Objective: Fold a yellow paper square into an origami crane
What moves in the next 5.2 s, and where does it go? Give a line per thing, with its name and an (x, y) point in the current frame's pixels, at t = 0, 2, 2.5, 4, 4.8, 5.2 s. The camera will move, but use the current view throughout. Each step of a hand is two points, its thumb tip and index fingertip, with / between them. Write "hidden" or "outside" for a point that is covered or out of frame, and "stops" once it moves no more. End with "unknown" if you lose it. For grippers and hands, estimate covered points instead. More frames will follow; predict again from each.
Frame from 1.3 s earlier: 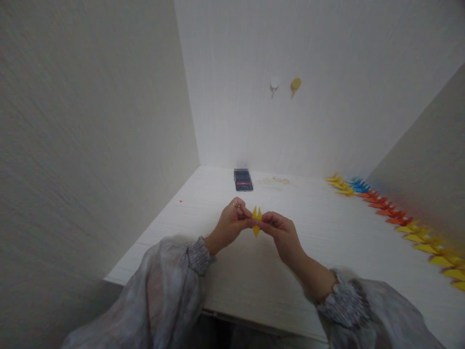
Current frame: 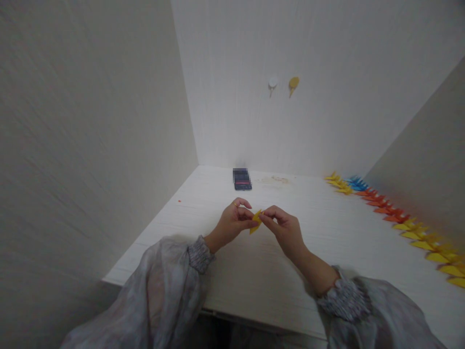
left hand: (259, 224)/(249, 209) (260, 227)/(246, 213) (260, 229)/(246, 212) (260, 223)/(244, 210) (262, 224)/(260, 221) (263, 226)/(261, 226)
right hand: (262, 216)/(261, 219) (257, 219)/(258, 223) (257, 219)/(257, 222) (269, 207)/(262, 220) (264, 217)/(262, 214) (265, 220)/(265, 218)

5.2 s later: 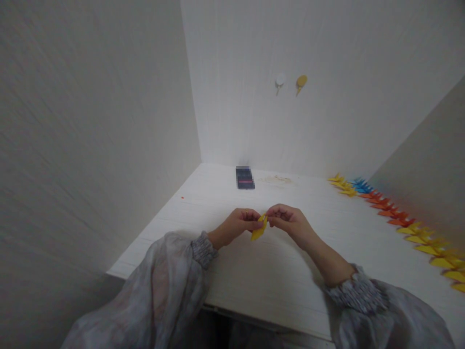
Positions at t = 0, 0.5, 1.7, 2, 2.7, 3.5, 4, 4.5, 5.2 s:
left hand: (266, 225)/(264, 225) (267, 225)/(264, 226) (265, 219)/(262, 218) (262, 215)/(260, 215) (261, 215)/(261, 215) (264, 221)/(262, 220) (264, 219)/(261, 218) (263, 217)/(257, 211) (263, 218)/(257, 212)

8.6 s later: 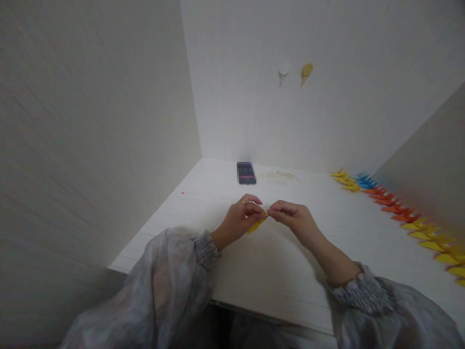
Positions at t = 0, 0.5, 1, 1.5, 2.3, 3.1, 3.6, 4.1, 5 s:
yellow origami paper crane: (256, 224) (256, 225) (256, 223) (257, 222) (260, 223) (261, 224) (259, 223) (262, 223) (261, 212)
left hand: (266, 216)/(263, 210) (267, 218)/(262, 208) (265, 214)/(258, 203) (264, 211)/(254, 201) (267, 216)/(257, 202) (267, 217)/(259, 205) (264, 215)/(262, 215) (266, 217)/(263, 209) (262, 208)/(262, 207)
right hand: (270, 213)/(269, 216) (268, 215)/(268, 216) (268, 213)/(266, 213) (267, 211)/(265, 214) (267, 213)/(266, 211) (268, 213)/(268, 217) (265, 213)/(266, 216) (269, 210)/(272, 219) (262, 219)/(261, 215)

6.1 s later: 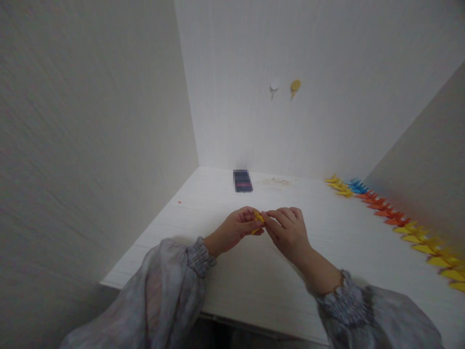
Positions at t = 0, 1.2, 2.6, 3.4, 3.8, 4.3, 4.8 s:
left hand: (261, 223)/(260, 217) (260, 231)/(258, 223) (261, 227)/(259, 221) (260, 227)/(257, 219) (260, 227)/(257, 219) (261, 228)/(258, 218) (261, 221)/(259, 230)
right hand: (268, 221)/(261, 216) (264, 223)/(263, 225) (269, 222)/(266, 228) (268, 218)/(265, 212) (270, 217)/(266, 213) (273, 224)/(262, 211) (271, 219)/(264, 218)

